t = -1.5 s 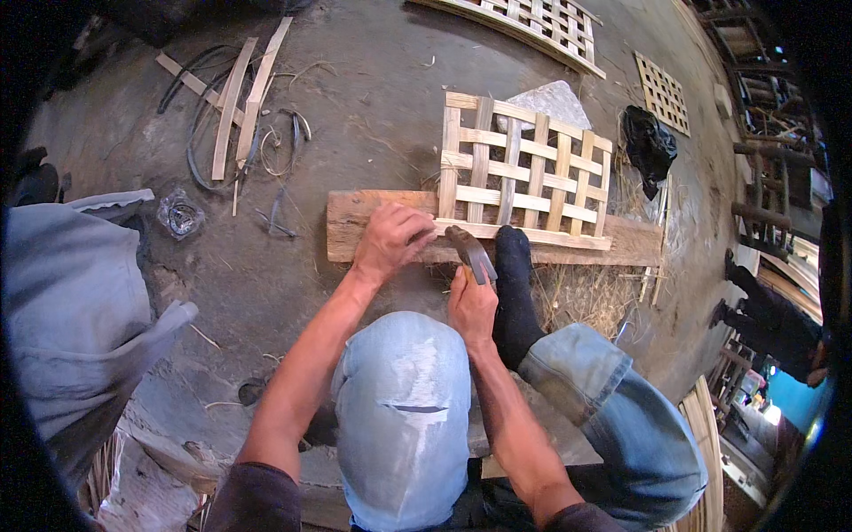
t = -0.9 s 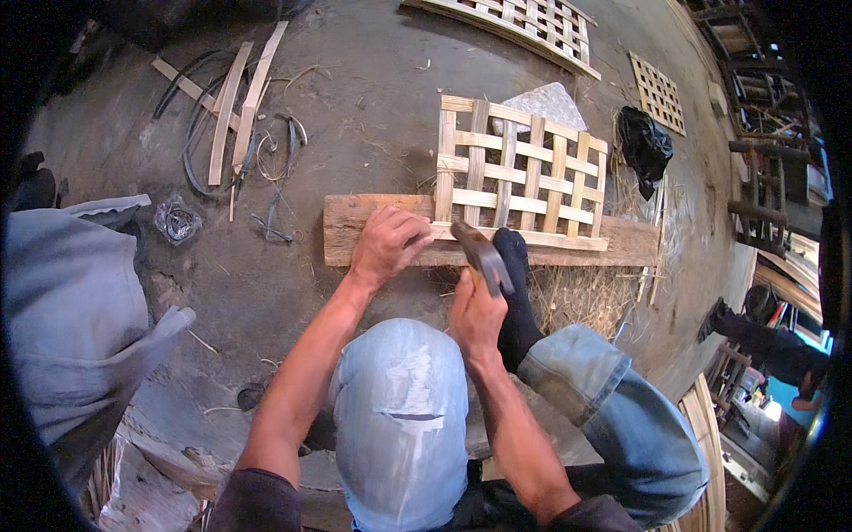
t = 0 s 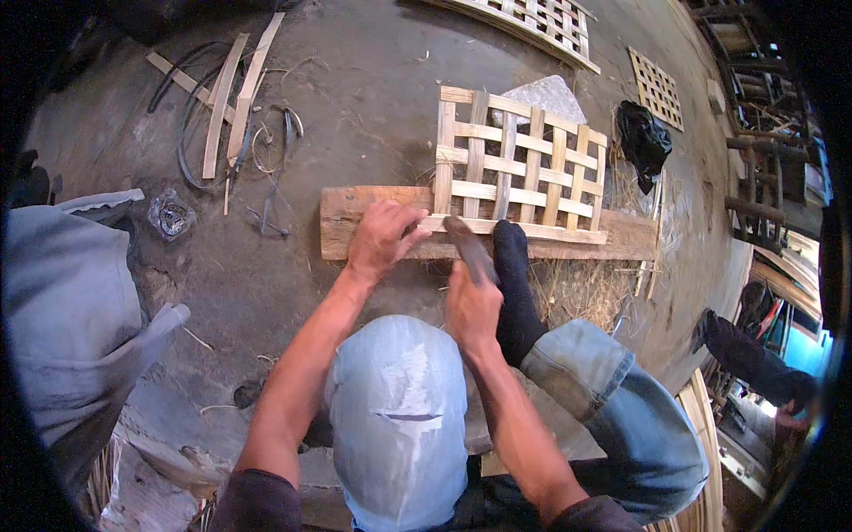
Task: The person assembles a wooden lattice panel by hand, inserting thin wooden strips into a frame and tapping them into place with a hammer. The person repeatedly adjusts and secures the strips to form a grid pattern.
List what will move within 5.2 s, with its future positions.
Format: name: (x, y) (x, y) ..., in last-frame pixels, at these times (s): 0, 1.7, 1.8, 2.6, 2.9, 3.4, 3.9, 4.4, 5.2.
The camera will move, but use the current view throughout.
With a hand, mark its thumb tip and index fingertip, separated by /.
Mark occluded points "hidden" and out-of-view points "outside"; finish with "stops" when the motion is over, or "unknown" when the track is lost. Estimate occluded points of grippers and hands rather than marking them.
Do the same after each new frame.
claw hammer with orange and teal handle: (470, 261) (456, 242) (462, 249) (591, 317) (575, 331) stops
left hand: (425, 235)/(422, 217) (421, 238)/(414, 220) (421, 238)/(414, 220) (404, 228)/(403, 210) (383, 188)/(385, 173) (537, 231)/(551, 212) (543, 337)/(556, 323) (510, 364)/(522, 356) (515, 362)/(525, 356)
right hand: (456, 265)/(458, 253) (449, 255)/(455, 253) (449, 258)/(456, 255) (581, 317)/(586, 309) (575, 316)/(582, 310) (583, 250)/(587, 245) (636, 161)/(634, 161) (612, 141)/(617, 133) (615, 146)/(617, 139)

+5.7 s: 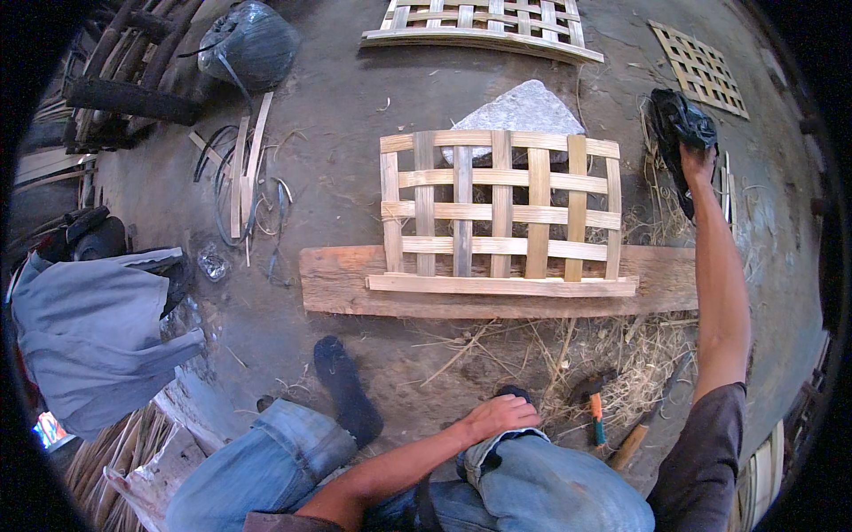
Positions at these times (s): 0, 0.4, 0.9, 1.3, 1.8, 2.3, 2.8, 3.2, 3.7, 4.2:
left hand: (521, 426)/(532, 420) (514, 426)/(531, 418) (517, 422)/(531, 415) (516, 420)/(529, 414) (505, 384)/(508, 380) outside outside (367, 219)/(351, 194) (389, 220)/(388, 202) (393, 211)/(392, 200)
right hand: (669, 141)/(683, 131) (684, 162)/(689, 159) (574, 344)/(576, 334) outside (528, 437)/(530, 431) (559, 298)/(560, 284) (560, 299)/(563, 282) (618, 248)/(625, 226) (582, 278)/(591, 246) (604, 235)/(616, 214)

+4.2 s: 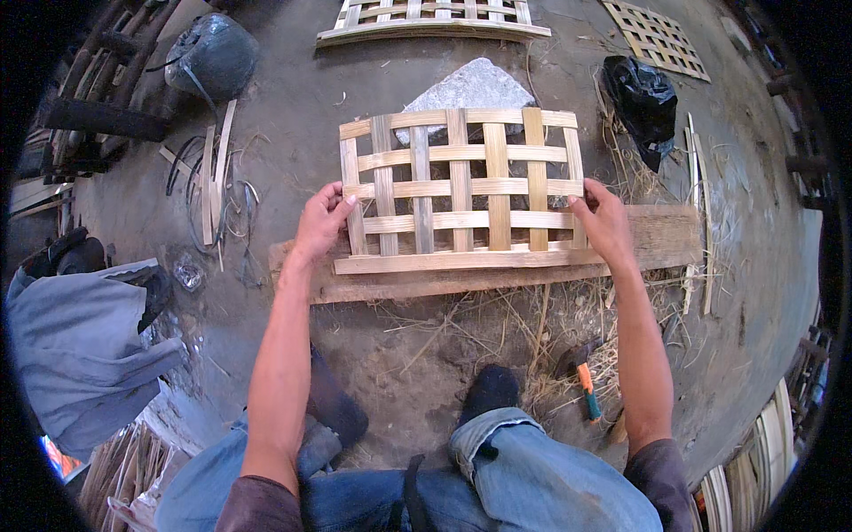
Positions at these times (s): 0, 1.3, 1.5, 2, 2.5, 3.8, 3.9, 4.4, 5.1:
left hand: (356, 200)/(355, 191) (429, 276)/(428, 253) (431, 277)/(429, 260) (424, 274)/(423, 258) (404, 268)/(400, 253) (408, 274)/(405, 255) stops
right hand: (570, 202)/(581, 181) (509, 275)/(509, 251) (509, 276)/(509, 255) (508, 277)/(509, 258) (511, 273)/(510, 256) (508, 272)/(510, 255) (515, 272)/(519, 251) (590, 265)/(596, 247) (587, 266)/(592, 241)

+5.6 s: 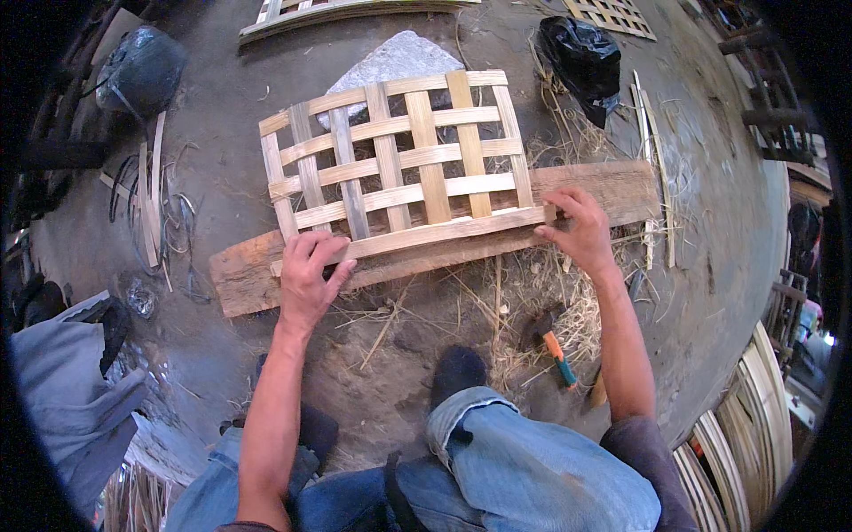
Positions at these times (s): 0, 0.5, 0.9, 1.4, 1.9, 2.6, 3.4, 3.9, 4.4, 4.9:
long bamboo edge strip: (417, 235) (417, 235) (417, 234) (414, 235) (414, 237) (414, 237) (413, 237) (413, 235) (403, 239) (398, 238)
right hand: (545, 230)/(546, 200) (539, 232)/(543, 199) (538, 227)/(543, 201) (546, 226)/(550, 200) (547, 226)/(549, 203) (549, 227)/(551, 204) outside (472, 521)/(476, 518) (377, 247)/(374, 237) (379, 247)/(376, 236)

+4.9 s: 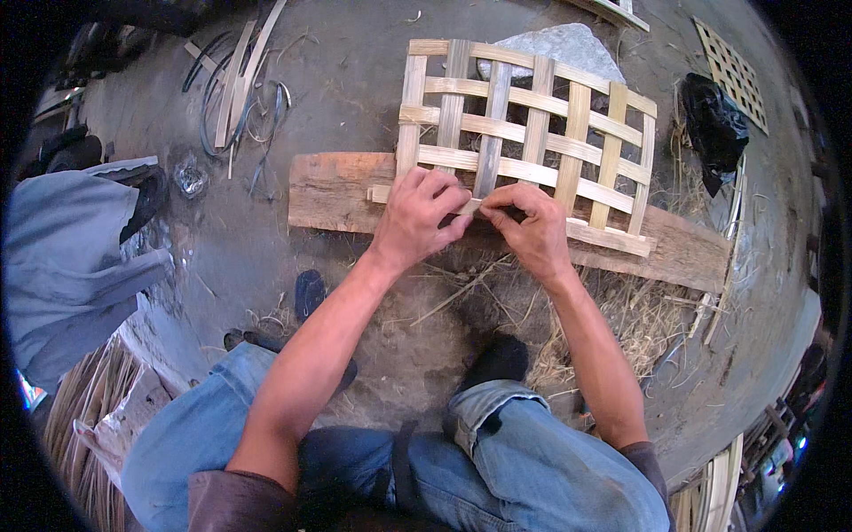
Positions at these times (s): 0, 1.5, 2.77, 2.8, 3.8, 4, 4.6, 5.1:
long bamboo edge strip: (509, 213) (509, 215) (524, 230) (527, 225) (523, 217) (517, 216) stops
left hand: (461, 214)/(463, 199) (470, 214)/(477, 178) (451, 221)/(451, 215) (454, 219)/(455, 213) (480, 214)/(482, 205) stops
right hand: (487, 213)/(490, 202) (491, 220)/(487, 208) (566, 367)/(579, 361) (568, 365)/(580, 360) (641, 284)/(654, 260) (635, 268)/(643, 240) (635, 256)/(638, 239) (635, 255)/(639, 237)

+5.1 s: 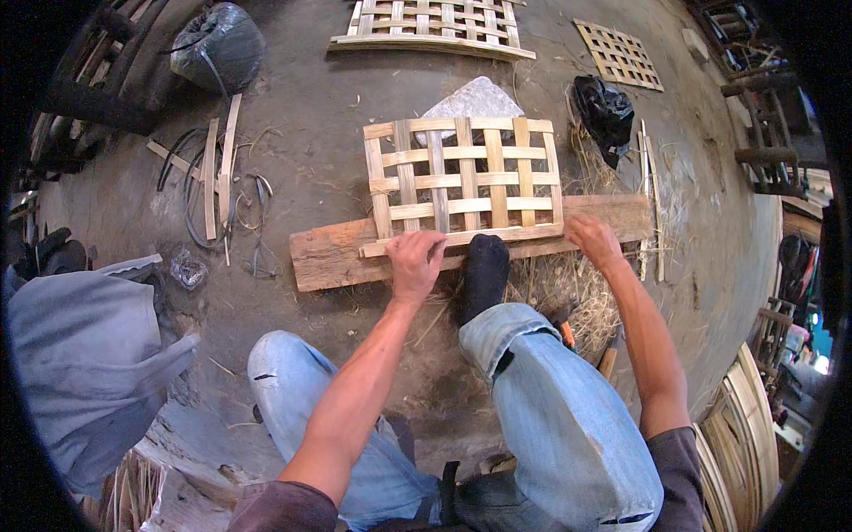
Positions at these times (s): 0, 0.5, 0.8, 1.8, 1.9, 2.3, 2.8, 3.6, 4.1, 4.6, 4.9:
claw hammer with orange and teal handle: (566, 329) (566, 329) (566, 329) (625, 257) (624, 213) (502, 194) (478, 267) (483, 262) (479, 261) (485, 256) (478, 261)
left hand: (442, 247)/(442, 240) (445, 246)/(445, 242) (450, 245)/(450, 240) (443, 245)/(442, 240) (443, 244)/(441, 240) (438, 244)/(437, 238) (446, 246)/(442, 232) (440, 247)/(435, 222) (415, 242)/(414, 192) stops
right hand: (569, 236)/(567, 222) (572, 240)/(571, 225) (580, 337)/(591, 333) (623, 280)/(616, 282) (621, 228)/(612, 236) (491, 192)/(489, 193) (465, 271)/(469, 270) (470, 266)/(477, 260) (467, 269)/(475, 263) (470, 261)/(477, 259) (464, 265)/(470, 258)

